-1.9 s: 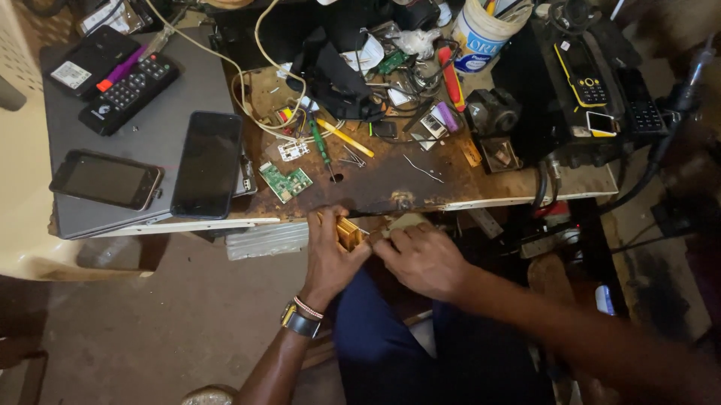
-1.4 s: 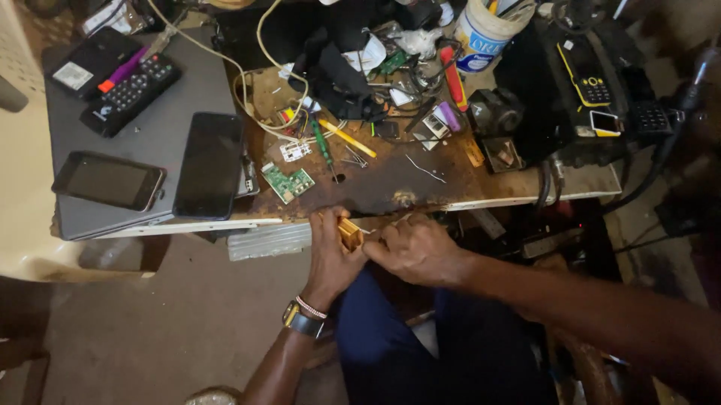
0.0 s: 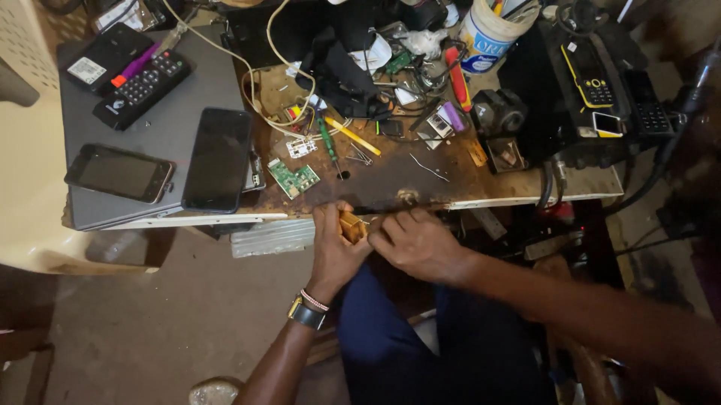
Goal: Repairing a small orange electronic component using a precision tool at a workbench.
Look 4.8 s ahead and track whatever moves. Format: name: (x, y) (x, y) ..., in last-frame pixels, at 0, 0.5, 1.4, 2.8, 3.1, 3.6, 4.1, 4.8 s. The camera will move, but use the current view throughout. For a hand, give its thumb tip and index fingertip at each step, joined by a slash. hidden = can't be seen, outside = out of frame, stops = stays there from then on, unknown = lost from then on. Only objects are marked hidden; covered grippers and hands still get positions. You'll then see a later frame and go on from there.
right hand: (376, 237)/(381, 229) (375, 236)/(376, 233) (376, 236)/(384, 233) (379, 235)/(388, 233) (379, 228)/(387, 231) (378, 233)/(380, 231) (380, 218)/(383, 225) (381, 232)/(373, 223)

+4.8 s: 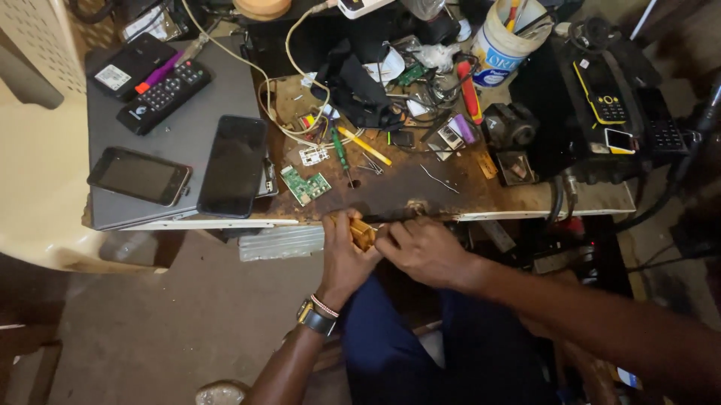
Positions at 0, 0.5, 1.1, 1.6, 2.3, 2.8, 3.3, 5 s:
small black-handled screwdriver: (377, 230) (379, 230) (380, 231) (388, 239) (386, 235) (377, 235) stops
right hand: (388, 241)/(380, 232) (380, 245)/(380, 237) (383, 237)/(383, 236) (394, 241)/(394, 236) (393, 243)/(395, 235) (386, 244)/(383, 238) (383, 243)/(393, 243) (392, 213)/(389, 232)

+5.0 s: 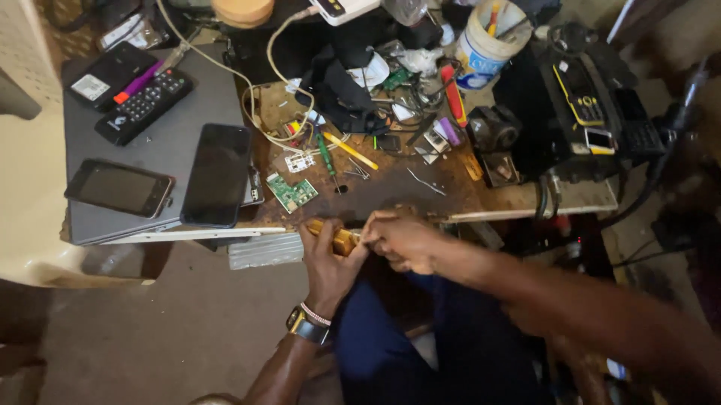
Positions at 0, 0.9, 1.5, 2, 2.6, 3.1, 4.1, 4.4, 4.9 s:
small orange electronic casing: (339, 239) (333, 237) (333, 237) (338, 235) (341, 233) (352, 246) (350, 237) (356, 236) (358, 235)
small black-handled screwdriver: (359, 236) (352, 233) (350, 236) (354, 232) (361, 231) (382, 238) (389, 254) (392, 251) (398, 250)
left hand: (362, 243)/(341, 225) (355, 242)/(334, 226) (354, 241)/(337, 226) (359, 245)/(343, 223) (361, 241)/(343, 224) (360, 240)/(346, 221) (347, 232)/(341, 214) (352, 236)/(343, 213) (356, 237)/(348, 211)
right hand: (377, 216)/(375, 235) (362, 244)/(363, 237) (360, 247)/(355, 238) (365, 250)/(358, 237) (367, 231)/(363, 239) (384, 245)/(382, 236) (362, 265)/(371, 238) (363, 258)/(371, 232) (370, 253)/(379, 230)

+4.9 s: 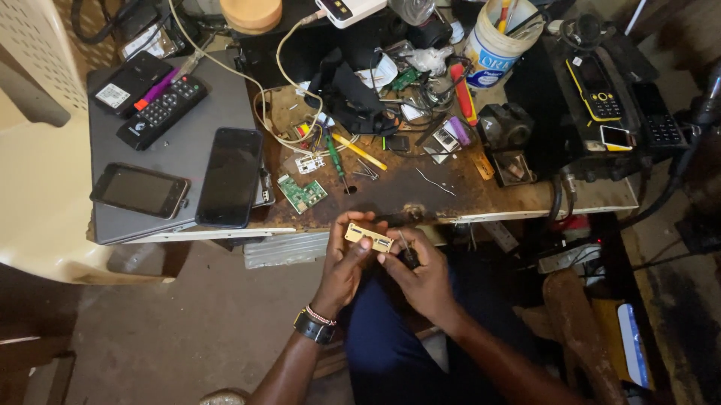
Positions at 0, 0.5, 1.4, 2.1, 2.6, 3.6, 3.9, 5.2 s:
small orange electronic casing: (368, 237) (380, 251) (388, 273) (384, 268) stops
small black-handled screwdriver: (408, 252) (419, 238) (411, 246) stops
left hand: (366, 239)/(359, 213) (354, 230)/(373, 237) (397, 270)/(399, 228) (392, 264)/(393, 236) (391, 259)/(394, 236) (379, 248)/(394, 233) stops
right hand: (380, 255)/(390, 232) (401, 255)/(395, 234) (404, 266)/(387, 244) (390, 247)/(381, 241) stops

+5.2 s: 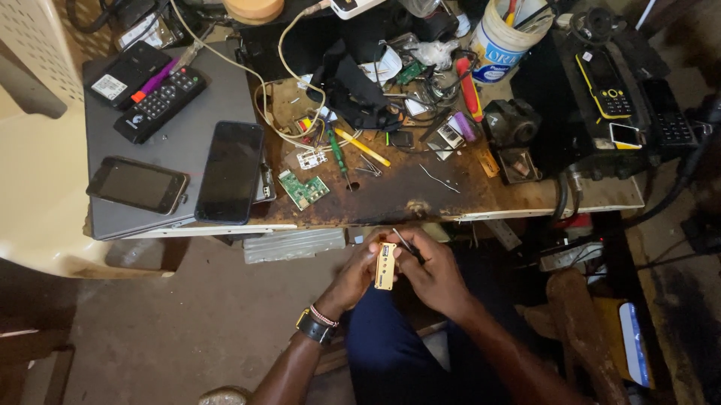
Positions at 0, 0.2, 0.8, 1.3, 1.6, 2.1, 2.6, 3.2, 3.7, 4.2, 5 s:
small orange electronic casing: (385, 266) (386, 266) (386, 265) (385, 266) (385, 267) (386, 269) (382, 264) (377, 255) (378, 256) (377, 253) (374, 250)
small black-handled screwdriver: (411, 247) (411, 247) (412, 246) (411, 248) (411, 249) (409, 250) (446, 207) (448, 159) (444, 165) stops
left hand: (380, 244)/(398, 234) (393, 257)/(399, 233) (381, 244)/(396, 232) (394, 258)/(399, 235) (397, 259)/(400, 237) (397, 261)/(400, 237) (391, 254)/(392, 234) (384, 247)/(383, 227) (387, 249)/(385, 228) (385, 249)/(383, 228) (383, 246)/(380, 225)
right hand: (396, 248)/(388, 236) (397, 250)/(386, 237) (394, 249)/(387, 236) (395, 248)/(387, 236) (398, 251)/(391, 239) (399, 251)/(389, 239) (448, 203)/(442, 206) (443, 164)/(445, 157) (443, 168)/(443, 161) (441, 168)/(442, 162) (440, 170)/(443, 168)

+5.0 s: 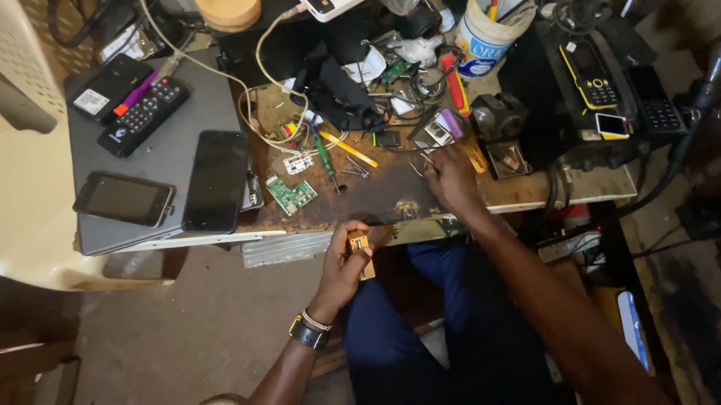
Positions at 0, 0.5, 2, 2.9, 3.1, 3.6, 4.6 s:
small black-handled screwdriver: (429, 161) (429, 162) (433, 163) (388, 237) (387, 240) (385, 243) (401, 255)
right hand: (428, 168)/(431, 165) (428, 173)/(431, 168) (433, 169)/(434, 166) (371, 236)/(367, 234) (371, 236)/(368, 232) (367, 237)/(366, 234) (397, 259)/(390, 244)

